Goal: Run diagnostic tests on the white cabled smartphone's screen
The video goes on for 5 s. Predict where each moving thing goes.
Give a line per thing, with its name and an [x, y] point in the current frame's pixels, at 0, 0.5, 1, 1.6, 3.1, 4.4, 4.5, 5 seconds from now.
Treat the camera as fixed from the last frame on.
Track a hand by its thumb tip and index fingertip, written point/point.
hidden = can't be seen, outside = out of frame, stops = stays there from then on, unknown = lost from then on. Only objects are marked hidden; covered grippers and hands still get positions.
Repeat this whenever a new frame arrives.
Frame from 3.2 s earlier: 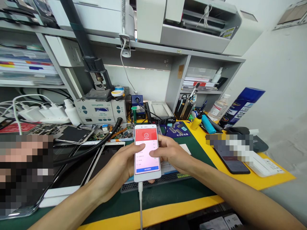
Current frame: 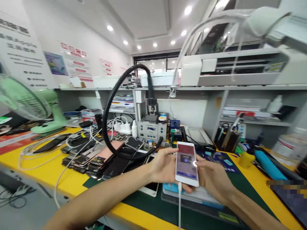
left hand: [178, 148]/[194, 159] [174, 154]/[189, 161] [174, 153]/[190, 158] [177, 161]/[192, 160] [177, 160]/[192, 158] [178, 162]/[191, 159] [178, 163]/[191, 158] [177, 167]/[192, 159]
right hand: [194, 159]/[183, 152] [190, 160]/[180, 151] [191, 161]/[182, 149] [190, 163]/[181, 149] [190, 164]/[182, 149] [189, 165]/[182, 151] stops

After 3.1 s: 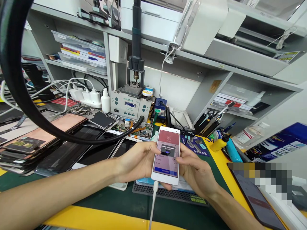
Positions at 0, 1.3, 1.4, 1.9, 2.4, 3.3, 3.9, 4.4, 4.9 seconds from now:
left hand: [162, 152]/[180, 149] [163, 154]/[179, 150] [163, 155]/[178, 149] [161, 161]/[180, 151] [160, 161]/[180, 150] [165, 154]/[179, 148] [163, 155]/[179, 148] stops

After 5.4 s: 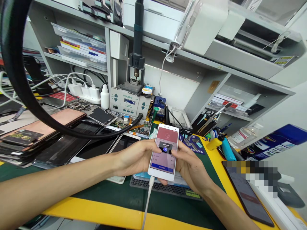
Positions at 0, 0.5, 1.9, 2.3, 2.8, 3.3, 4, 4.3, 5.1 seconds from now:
right hand: [172, 148]/[166, 132] [172, 148]/[167, 131] [171, 149]/[165, 136] [171, 149]/[165, 139] stops

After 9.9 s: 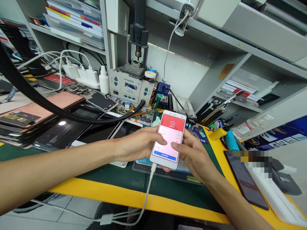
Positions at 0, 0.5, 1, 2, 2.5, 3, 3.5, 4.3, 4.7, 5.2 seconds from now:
left hand: [169, 143]/[180, 136] [169, 143]/[181, 134] [169, 143]/[181, 134] [159, 146]/[181, 135] [159, 147]/[180, 132] [160, 146]/[180, 130] [165, 141]/[175, 125] [171, 135]/[171, 127] [172, 135]/[175, 129] [170, 135]/[171, 127]
right hand: [172, 141]/[169, 128] [172, 142]/[169, 128] [173, 141]/[169, 129] [176, 136]/[169, 124] [177, 136]/[168, 125] [181, 133]/[169, 123] [179, 135]/[169, 126] [181, 138]/[170, 125] stops

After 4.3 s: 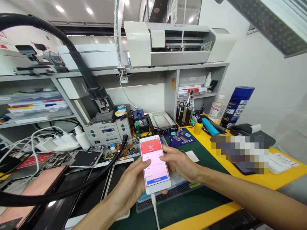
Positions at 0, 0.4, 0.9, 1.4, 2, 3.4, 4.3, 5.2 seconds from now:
right hand: [158, 157]/[149, 150] [158, 158]/[149, 150] [158, 157]/[149, 151] [158, 159]/[153, 153] [159, 159]/[150, 151] [160, 167]/[152, 154] stops

